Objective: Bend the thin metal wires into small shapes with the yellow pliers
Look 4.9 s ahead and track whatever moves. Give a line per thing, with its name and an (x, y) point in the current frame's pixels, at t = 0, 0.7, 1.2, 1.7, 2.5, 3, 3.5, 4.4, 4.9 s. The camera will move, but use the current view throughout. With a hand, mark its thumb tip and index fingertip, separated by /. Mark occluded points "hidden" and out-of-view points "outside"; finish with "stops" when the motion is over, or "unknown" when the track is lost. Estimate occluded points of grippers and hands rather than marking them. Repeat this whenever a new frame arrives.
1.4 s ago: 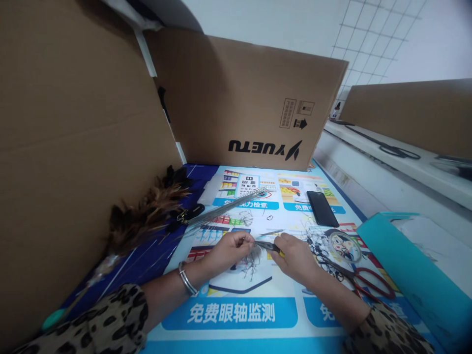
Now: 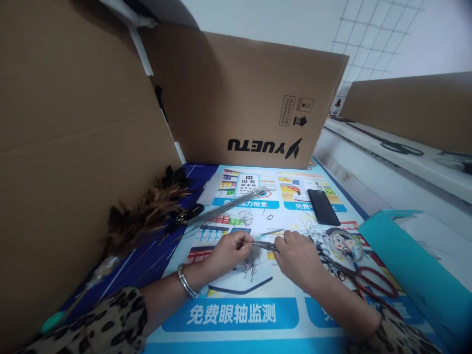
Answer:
yellow-handled pliers: (274, 248) (273, 248) (273, 249) (273, 249) (275, 250) (276, 249) (279, 248) (277, 254) (280, 259)
thin metal wire piece: (252, 243) (252, 242) (252, 242) (252, 242) (252, 237) (253, 238) (251, 234) stops
left hand: (252, 246)/(253, 248) (250, 246)/(250, 248) (250, 245)/(250, 248) (251, 245)/(251, 248) (253, 240)/(248, 245) (254, 243)/(250, 247) (248, 232)/(247, 238) stops
right hand: (276, 248)/(279, 248) (275, 252)/(278, 249) (276, 252)/(278, 249) (275, 252)/(277, 250) (272, 251)/(278, 253) (271, 251)/(278, 253) (274, 251)/(280, 251) (270, 258)/(281, 258) (275, 262)/(280, 259)

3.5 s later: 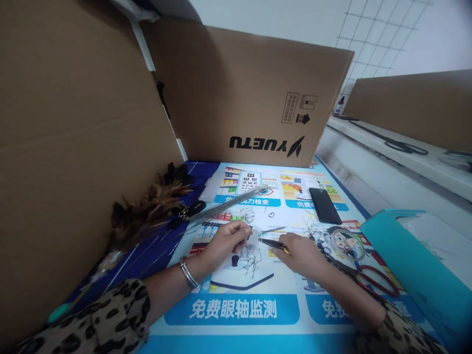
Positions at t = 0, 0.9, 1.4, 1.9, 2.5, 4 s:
yellow-handled pliers: (280, 246) (278, 252) (281, 257) (288, 248) stops
thin metal wire piece: (252, 231) (250, 230) (250, 231) (256, 233) (259, 241) (259, 240)
left hand: (250, 229)/(249, 236) (248, 226)/(247, 234) (249, 226)/(247, 234) (253, 233)/(252, 238) (258, 241)/(257, 250) (257, 239)/(255, 251)
right hand: (275, 248)/(281, 249) (271, 256)/(282, 256) (276, 259)/(281, 257) (283, 251)/(286, 251) (284, 248)/(289, 247) (288, 248)/(292, 249)

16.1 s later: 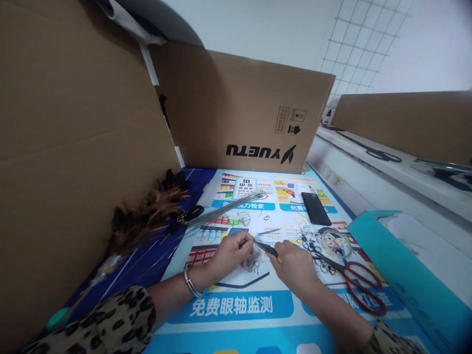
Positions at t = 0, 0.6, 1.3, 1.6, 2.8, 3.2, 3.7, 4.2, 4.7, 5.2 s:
yellow-handled pliers: (273, 252) (272, 251) (273, 251) (272, 250) (271, 250) (271, 249) (271, 250) (268, 252) (275, 245) (267, 235)
right hand: (272, 254)/(277, 253) (272, 253)/(278, 253) (273, 253)/(278, 253) (273, 252)/(279, 252) (271, 253)/(277, 252) (271, 252)/(276, 250) (272, 253)/(277, 252) (271, 254)/(276, 254) (268, 248)/(270, 245) (260, 239)/(264, 245)

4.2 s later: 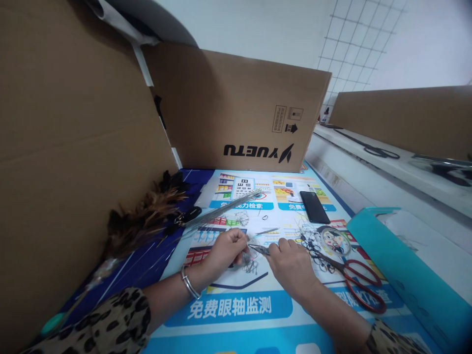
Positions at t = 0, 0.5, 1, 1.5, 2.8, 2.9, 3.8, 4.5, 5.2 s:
yellow-handled pliers: (267, 252) (273, 245) (265, 235) (269, 234) (275, 232) (273, 234) (269, 238) stops
left hand: (249, 238)/(247, 244) (254, 247)/(252, 250) (255, 250)/(252, 255) (257, 248)/(253, 255) (254, 245)/(252, 249) (253, 244)/(251, 247) (249, 236)/(249, 240) (249, 238)/(248, 240) (249, 240)/(249, 245)
right hand: (269, 254)/(275, 253) (267, 248)/(268, 244) (258, 239)/(263, 245) (261, 239)/(262, 242) (267, 234)/(268, 239) (267, 236)/(269, 240) (272, 240)/(268, 237) (273, 240)/(273, 238) (273, 239)/(273, 238)

